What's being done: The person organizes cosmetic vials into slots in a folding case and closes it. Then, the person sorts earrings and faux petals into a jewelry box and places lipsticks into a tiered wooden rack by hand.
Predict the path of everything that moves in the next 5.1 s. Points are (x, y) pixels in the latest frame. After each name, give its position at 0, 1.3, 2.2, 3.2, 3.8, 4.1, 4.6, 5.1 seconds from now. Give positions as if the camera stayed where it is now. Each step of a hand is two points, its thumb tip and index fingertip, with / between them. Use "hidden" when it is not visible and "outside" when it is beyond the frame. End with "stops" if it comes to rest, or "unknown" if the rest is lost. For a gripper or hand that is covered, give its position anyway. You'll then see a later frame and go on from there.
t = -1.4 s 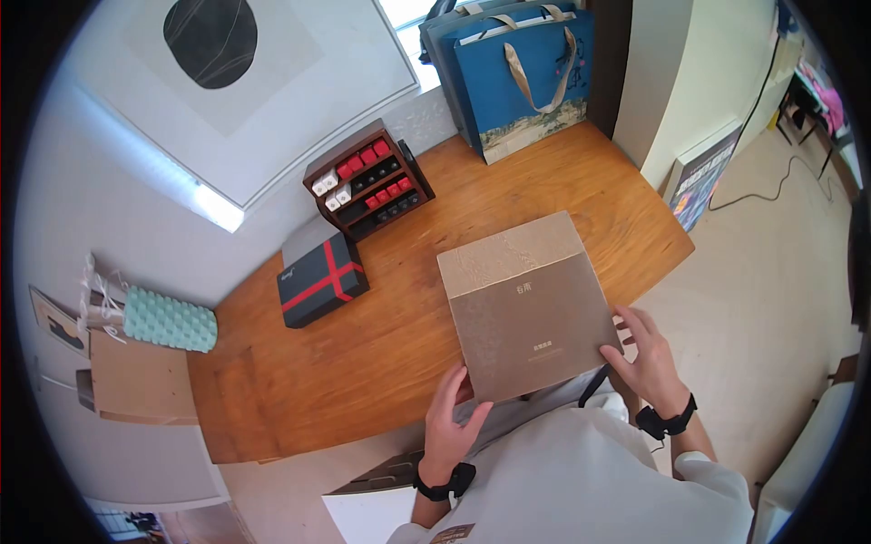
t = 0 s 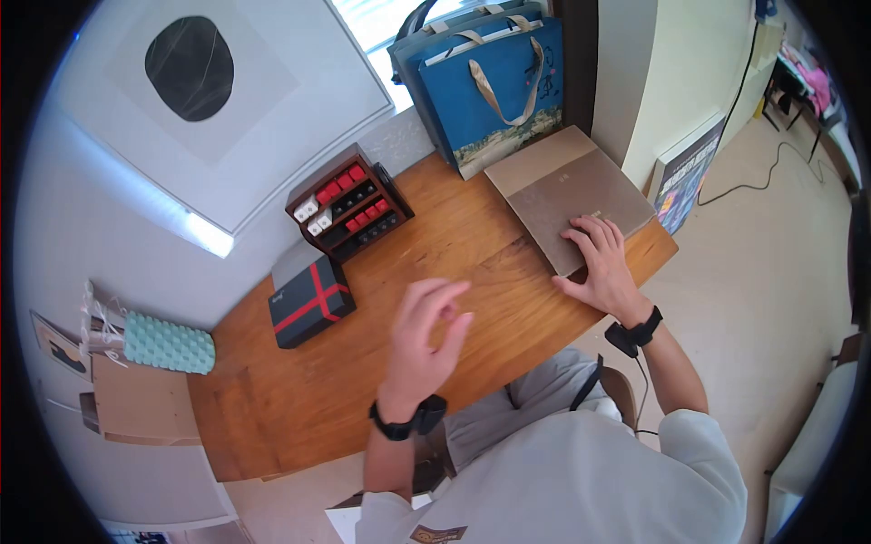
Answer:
black box lid with red ribbon: (310, 301) (310, 301) (310, 301) (309, 300) (315, 321) (372, 324) (406, 302) (422, 322)
black jewelry box base with gray insert: hidden hidden hidden (314, 315) (316, 332) (370, 332) (403, 303) hidden
left hand: (461, 316)/(461, 287) outside (323, 469)/(321, 478) (284, 326)/(274, 323) (295, 349)/(282, 343) (341, 361)/(326, 348) (346, 309)/(346, 297) (352, 317)/(360, 314)
right hand: (561, 280)/(570, 234) (556, 265)/(559, 223) (557, 267)/(558, 226) (472, 333)/(459, 313) (360, 337)/(355, 309) (419, 311)/(415, 295) (439, 273)/(447, 261) (438, 275)/(448, 265)

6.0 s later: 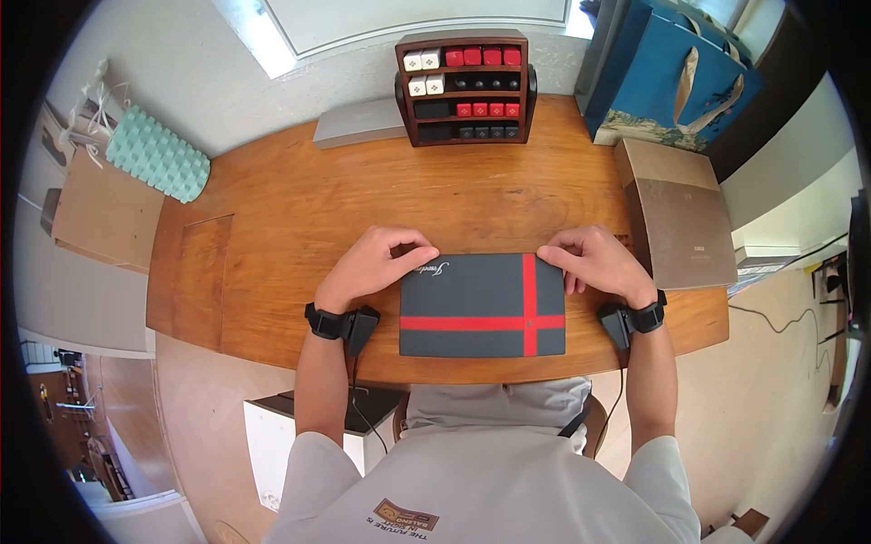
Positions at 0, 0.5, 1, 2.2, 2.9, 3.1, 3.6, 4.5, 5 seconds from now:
black box lid with red ribbon: (482, 305) (482, 305) (482, 305) (491, 307) (490, 318) (479, 307) (495, 296) (310, 307) (322, 339)
black jewelry box base with gray insert: hidden hidden hidden hidden hidden (479, 317) (494, 307) (491, 313) (485, 324)
left hand: (430, 253)/(427, 259) (434, 257)/(433, 262) (438, 260)/(435, 252) (482, 374)/(523, 291) (473, 382)/(517, 297) (460, 375)/(497, 288) (467, 365)/(498, 271) (302, 365)/(313, 306) (290, 369)/(336, 383)
right hand: (542, 249)/(548, 268) (546, 245)/(549, 265) (546, 241)/(548, 260) (552, 245)/(547, 257) (552, 254)/(547, 248) (558, 269)/(549, 231) (547, 363)/(568, 240) (552, 368)/(561, 265) (553, 374)/(557, 278)

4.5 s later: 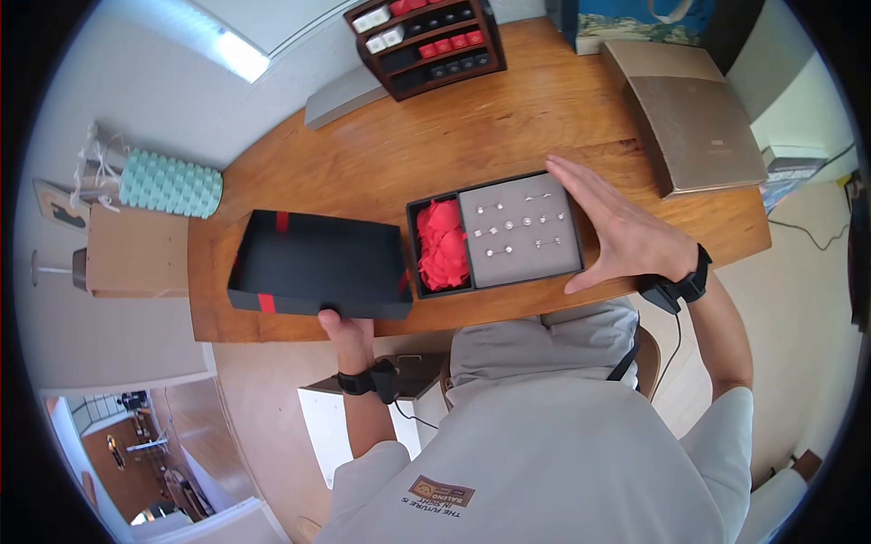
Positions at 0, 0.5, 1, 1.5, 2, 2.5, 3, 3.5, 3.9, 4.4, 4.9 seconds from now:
black box lid with red ribbon: (323, 265) (340, 296) (338, 295) (347, 286) (365, 281) stops
black jewelry box base with gray insert: (495, 234) (493, 246) (494, 244) (499, 243) (506, 253) stops
bunch of red faux petals: (438, 223) (438, 223) (438, 223) (438, 223) (438, 223) (438, 223) (438, 223) (438, 223) (458, 239) stops
left hand: (318, 320)/(330, 267) (315, 332)/(363, 341) (361, 345)/(356, 351) (418, 326)/(399, 321) (435, 325)/(419, 319) (436, 328)/(420, 320) (436, 331)/(416, 319) (448, 268)/(446, 250) (464, 252)/(459, 227) (460, 278)/(448, 235) (451, 263)/(450, 247)
right hand: (574, 286)/(553, 166) (576, 292)/(551, 179) (577, 293)/(550, 177) (578, 293)/(549, 178) (586, 297)/(553, 183) (582, 302)/(555, 190) (580, 312)/(559, 183) (586, 221)/(580, 178) (584, 231)/(582, 194) stops

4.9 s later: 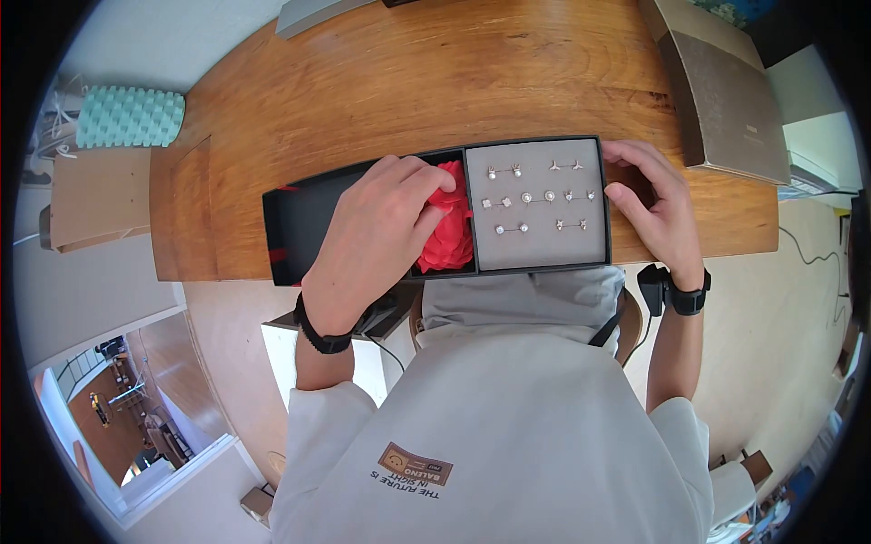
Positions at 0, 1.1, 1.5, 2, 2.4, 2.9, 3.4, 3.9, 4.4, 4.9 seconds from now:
bunch of red faux petals: (446, 186) (327, 208) stops
bunch of red faux petals: (446, 242) (446, 242) (445, 229) (369, 230) (357, 245) stops
single red faux petal: hidden hidden hidden (462, 188) (462, 188) (422, 204) (384, 219) (362, 227) stops
left hand: (438, 208)/(438, 189) (417, 242)/(413, 194) (434, 246)/(438, 197) (363, 233)/(364, 200) (370, 218)/(368, 184) (448, 207)/(450, 191) (366, 220)/(370, 206) (248, 205)/(260, 188) (236, 104)/(262, 93) (220, 112)/(242, 94)
right hand: (603, 189)/(606, 150) (605, 189)/(609, 149) (606, 189)/(609, 149) (605, 188)/(608, 149) (605, 189)/(608, 150) (605, 188)/(607, 150) (604, 187)/(607, 150) (609, 180)/(607, 148) (583, 176)/(576, 152) (521, 167)/(516, 161)

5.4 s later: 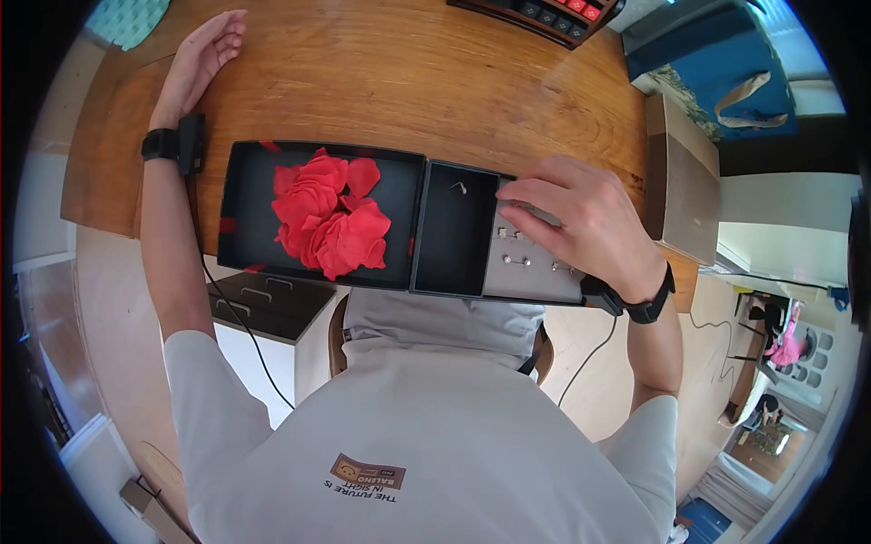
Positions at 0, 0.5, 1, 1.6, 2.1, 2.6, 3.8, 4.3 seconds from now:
round stud earring: (513, 208) (512, 209) (476, 208) (451, 203) stops
whale-tail stud earring: hidden hidden hidden (558, 216) (557, 215) hidden (474, 203) (474, 203)
right hand: (514, 213)/(517, 198) (528, 219)/(526, 208) (507, 214)/(499, 206) (577, 223)/(578, 213) (575, 222)/(581, 220) (532, 239)/(536, 236) (594, 225)/(598, 218) (592, 227)/(593, 220)

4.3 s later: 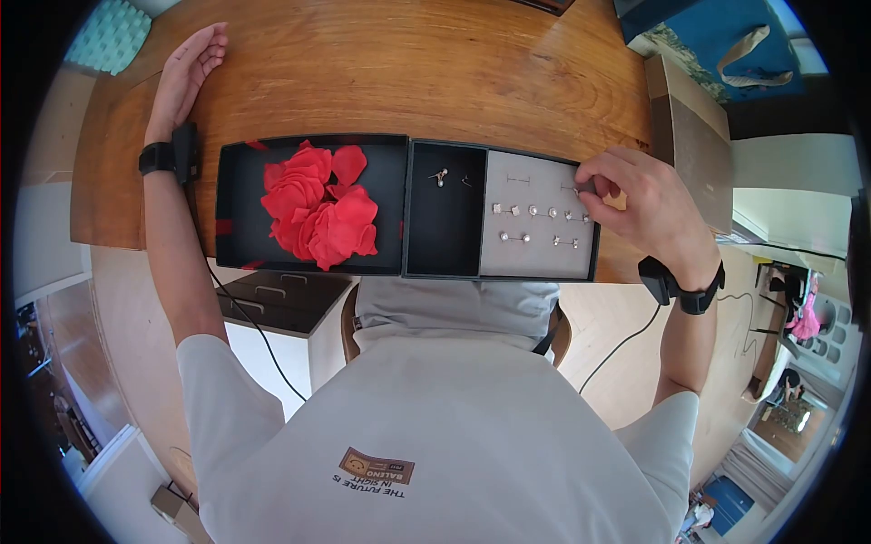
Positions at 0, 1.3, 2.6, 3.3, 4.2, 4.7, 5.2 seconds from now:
whale-tail stud earring: (577, 189) (576, 189) (441, 167) stops
square stud earring: (514, 209) (514, 209) (514, 209) (514, 209) (507, 214) (451, 160) (451, 160)
square stud earring: (497, 207) (497, 207) (497, 207) (497, 207) (497, 207) (492, 205) (445, 203)
right hand: (593, 197)/(594, 189) (590, 193)/(590, 186) (520, 196)/(519, 185) (550, 213)/(558, 211) (525, 224)/(525, 215) (509, 209)/(513, 200) (509, 217)/(511, 195)

